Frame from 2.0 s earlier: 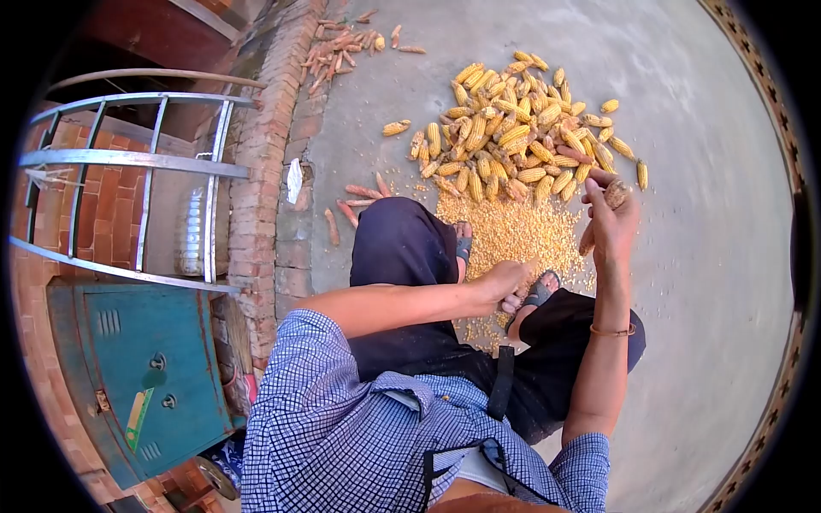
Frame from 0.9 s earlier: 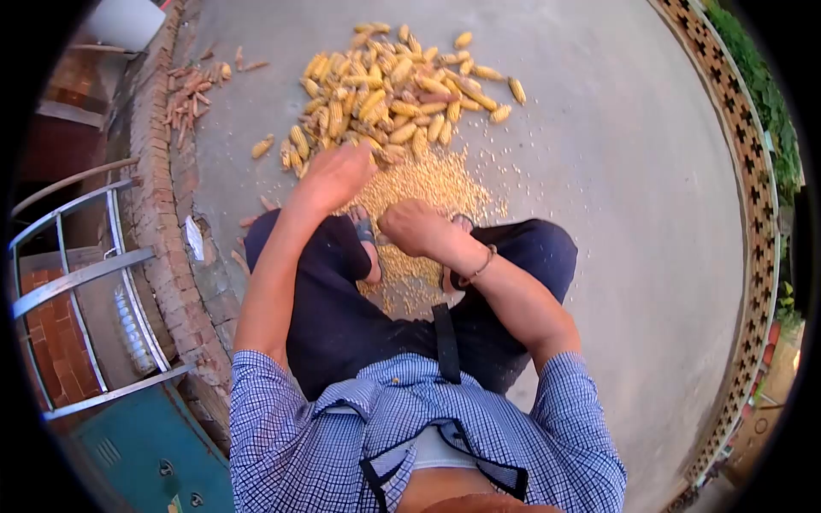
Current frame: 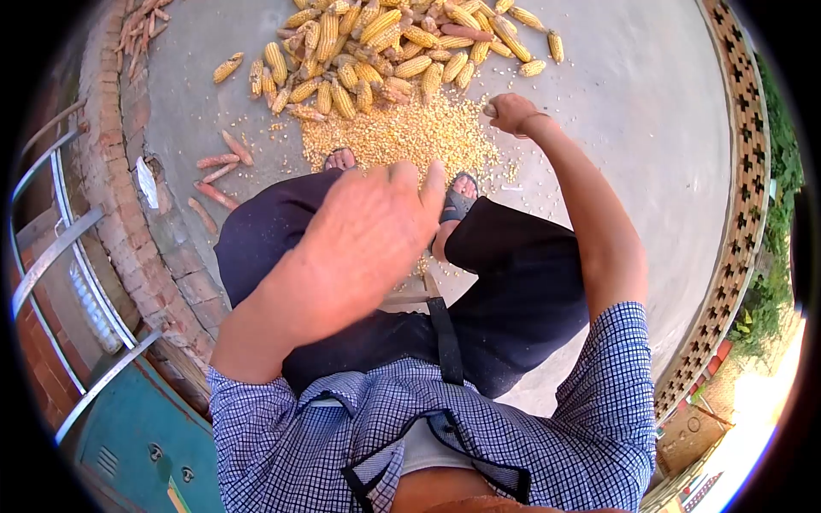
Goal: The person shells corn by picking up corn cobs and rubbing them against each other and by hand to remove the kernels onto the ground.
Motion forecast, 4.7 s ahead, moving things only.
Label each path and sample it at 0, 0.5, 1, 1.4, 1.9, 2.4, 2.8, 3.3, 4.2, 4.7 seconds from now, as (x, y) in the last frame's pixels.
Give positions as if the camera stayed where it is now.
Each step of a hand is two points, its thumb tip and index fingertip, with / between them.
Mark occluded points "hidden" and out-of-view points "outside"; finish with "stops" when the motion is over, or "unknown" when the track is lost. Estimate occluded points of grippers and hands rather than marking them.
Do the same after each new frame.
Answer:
bare reddish corn cob: (491, 110) (427, 97) (421, 101) (427, 103) (432, 114) (460, 168) (566, 166) (559, 180) (606, 232) (620, 229)
yellow corn ear with a dark blemish: (454, 67) (454, 67) (422, 69) (419, 72) (415, 60) hidden hidden hidden (703, 499) (712, 417)
left hand: (403, 223)/(426, 168) (417, 226)/(436, 186) (413, 208)/(426, 171) (413, 194)/(420, 156) (399, 169)/(402, 106) (380, 93)/(364, 11) (385, 269)/(540, 125) (517, 293)/(574, 153) (520, 220)/(520, 82) (531, 231)/(532, 134)
right hand: (493, 116)/(494, 111) (426, 99)/(421, 82) (420, 103)/(419, 91) (417, 99)/(438, 101) (415, 83)/(421, 87) (405, 161)/(441, 55) (557, 123)/(548, 87) (532, 129)/(515, 108) (621, 176)/(593, 122) (652, 174)/(616, 133)

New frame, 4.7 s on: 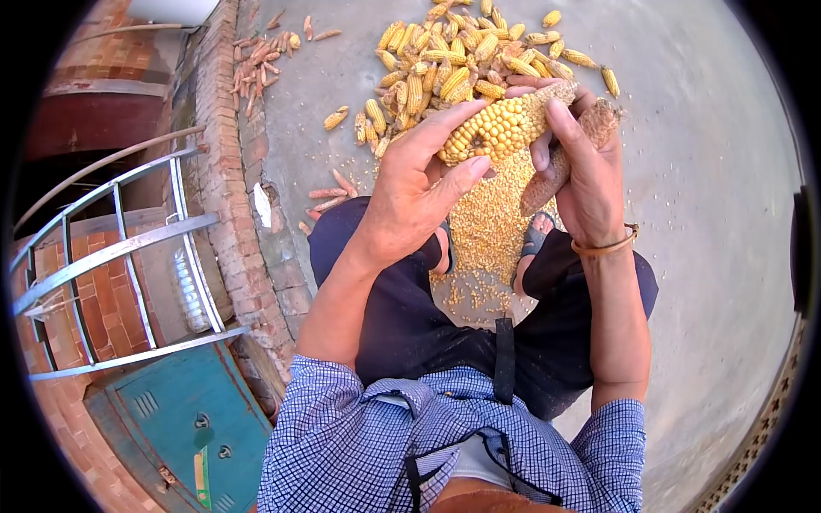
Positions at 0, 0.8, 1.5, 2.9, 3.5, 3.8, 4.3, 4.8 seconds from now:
bare reddish corn cob: (568, 156) (578, 157) (593, 147) (585, 155) (583, 152) stops
yellow corn ear with a dark blemish: (504, 127) (521, 153) (554, 159) (544, 141) (538, 144) stops
left hand: (487, 162)/(482, 110) (487, 132)/(523, 131) (489, 127)/(540, 144) (468, 160)/(503, 134) (472, 169)/(509, 141) (474, 173)/(512, 146) stops
right hand: (559, 99)/(537, 90) (545, 110)/(530, 103) (573, 96)/(548, 100) (596, 94)/(560, 73) (591, 97)/(555, 77) (590, 97)/(557, 80) (584, 96)/(554, 82) (579, 95)/(549, 84)

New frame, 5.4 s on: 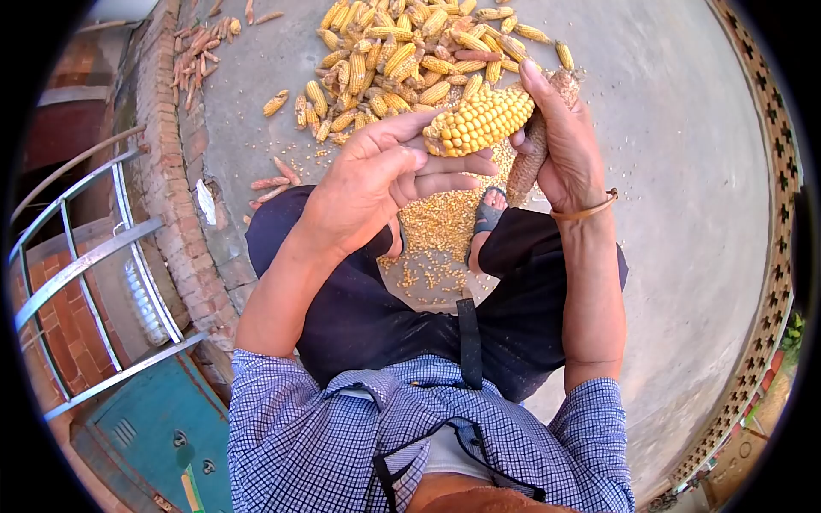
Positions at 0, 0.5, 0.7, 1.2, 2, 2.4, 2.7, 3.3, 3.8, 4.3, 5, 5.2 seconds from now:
bare reddish corn cob: (536, 141) (541, 143) (540, 143) (541, 140) (527, 134) (489, 145) (505, 178) (492, 139) (500, 124) (461, 127) (499, 137) (486, 141)
yellow corn ear with a dark blemish: (485, 122) (470, 107) (475, 109) (491, 98) (479, 80) (405, 71) (338, 93) (441, 114) (455, 127) (431, 150) (437, 134) (428, 146)
left hand: (425, 155)/(464, 113) (411, 151)/(455, 108) (411, 154)/(458, 116) (410, 158)/(451, 118) (224, 102)/(250, 83) (358, 90)/(402, 78) (321, 90)/(370, 58) (440, 121)/(438, 103) (444, 121)/(463, 136) (416, 99)/(458, 127) (417, 108)/(454, 131) (416, 114)/(447, 137)
right hand: (528, 64)/(510, 73) (535, 74)/(506, 72) (536, 71)/(511, 75) (550, 64)/(516, 67) (532, 56)/(509, 59) (452, 100)/(464, 64) (441, 137)/(455, 90) (473, 74)/(470, 58) (484, 65)/(467, 76) (421, 99)/(439, 72) (472, 66)/(458, 68) (427, 122)/(437, 92)

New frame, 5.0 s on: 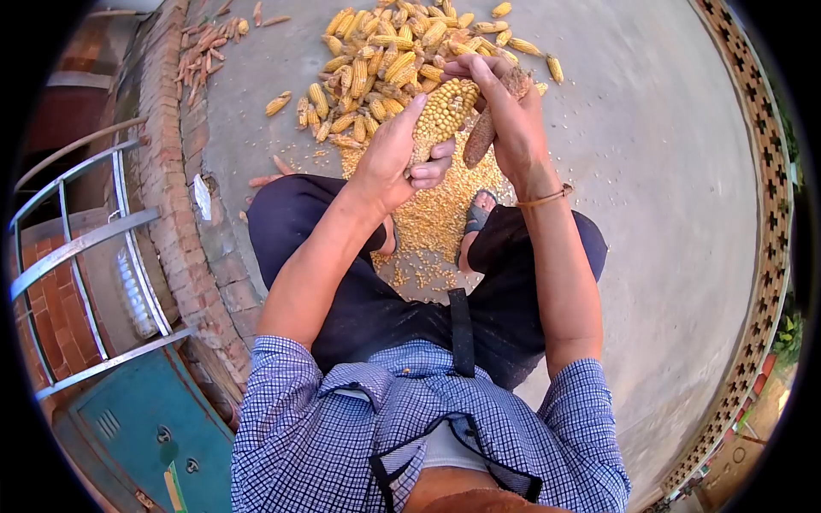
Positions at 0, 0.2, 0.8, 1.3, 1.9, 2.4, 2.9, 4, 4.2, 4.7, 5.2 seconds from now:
bare reddish corn cob: (493, 121) (482, 121) (474, 109) (493, 137) (498, 113) (493, 129) (496, 142) (486, 144) (481, 132) (495, 136) (495, 140)
yellow corn ear with a dark blemish: (440, 118) (432, 127) (445, 137) (450, 121) (458, 124) (448, 117) (455, 139) (459, 137) (446, 130) (456, 114) (472, 124)
left hand: (423, 97)/(454, 117) (422, 102)/(448, 122) (453, 129)/(451, 134) (426, 99)/(458, 121) (453, 122)/(451, 127) (425, 98)/(459, 116) (449, 108)/(470, 109) (457, 121)/(459, 121) (459, 126)/(450, 112) (451, 113)/(449, 118) (474, 138)/(465, 107)
right hand: (472, 60)/(460, 64) (434, 102)/(442, 81) (443, 93)/(459, 109) (490, 70)/(472, 69) (476, 78)/(471, 88) (494, 62)/(470, 70) (471, 83)/(458, 100) (463, 88)/(454, 91) (453, 93)/(447, 99) (496, 71)/(475, 76) (495, 76)/(482, 80)

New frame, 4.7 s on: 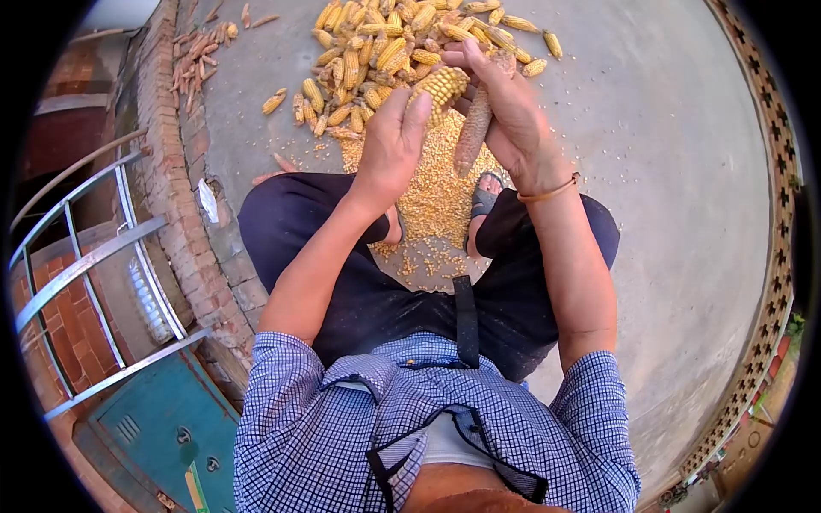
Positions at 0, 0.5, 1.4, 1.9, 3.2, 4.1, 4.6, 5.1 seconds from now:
bare reddish corn cob: (480, 115) (481, 120) (475, 105) (478, 128) (453, 99) (464, 117) (481, 105) (483, 111)
yellow corn ear with a dark blemish: (436, 96) (454, 105) (425, 97) (456, 113) hidden (442, 102) (440, 110) (459, 98)
left hand: (429, 96)/(431, 101) (456, 120)/(444, 87) (399, 79)/(442, 94) (448, 101)/(459, 89) (429, 85)/(444, 118) (435, 87)/(445, 99) (430, 82)/(455, 115) (468, 109)/(446, 105)
right hand: (472, 46)/(453, 54) (474, 52)/(461, 58) (459, 45)/(439, 46) (464, 59)/(451, 65) (417, 81)/(440, 61) (446, 53)/(457, 46) (448, 50)/(450, 60) (466, 49)/(455, 53)

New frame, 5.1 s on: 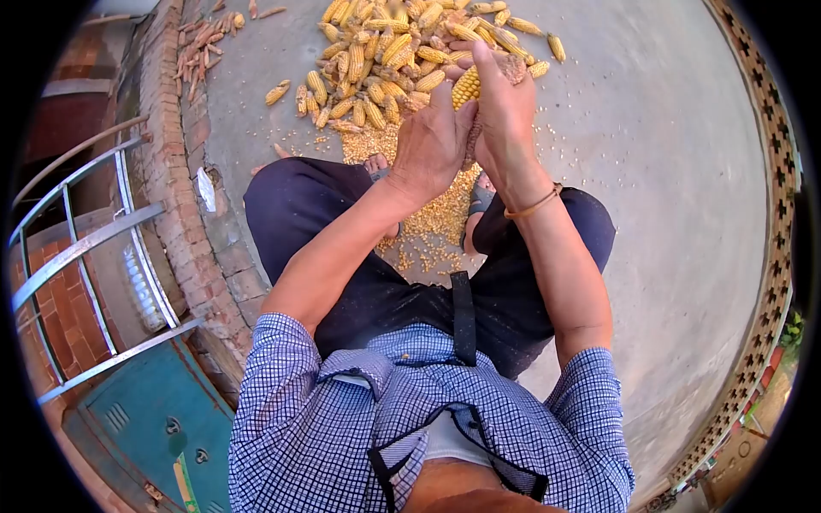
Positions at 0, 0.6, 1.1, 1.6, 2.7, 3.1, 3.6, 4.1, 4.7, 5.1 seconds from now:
bare reddish corn cob: (488, 105) (482, 98) (488, 104) (483, 92) (477, 103) (484, 93) (457, 113) (463, 101) (455, 82) (462, 98)
yellow corn ear with a dark blemish: (464, 91) (442, 85) (458, 92) (440, 87) (438, 90) (450, 105) (443, 78) (431, 82) (441, 65) (430, 75)
left hand: (473, 102)/(452, 98) (435, 76)/(455, 90) (466, 102)/(462, 93) (412, 66)/(456, 102) (421, 74)/(450, 85) (448, 93)/(454, 102) (431, 76)/(441, 77) (408, 63)/(444, 88) (418, 65)/(446, 96) (410, 58)/(440, 83)
right hand: (474, 45)/(463, 48) (480, 30)/(465, 35) (475, 45)/(469, 51) (487, 25)/(463, 42) (466, 38)/(450, 46) (465, 47)/(459, 55) (437, 50)/(438, 52) (449, 39)/(443, 42) (426, 58)/(455, 45) (441, 42)/(448, 34)

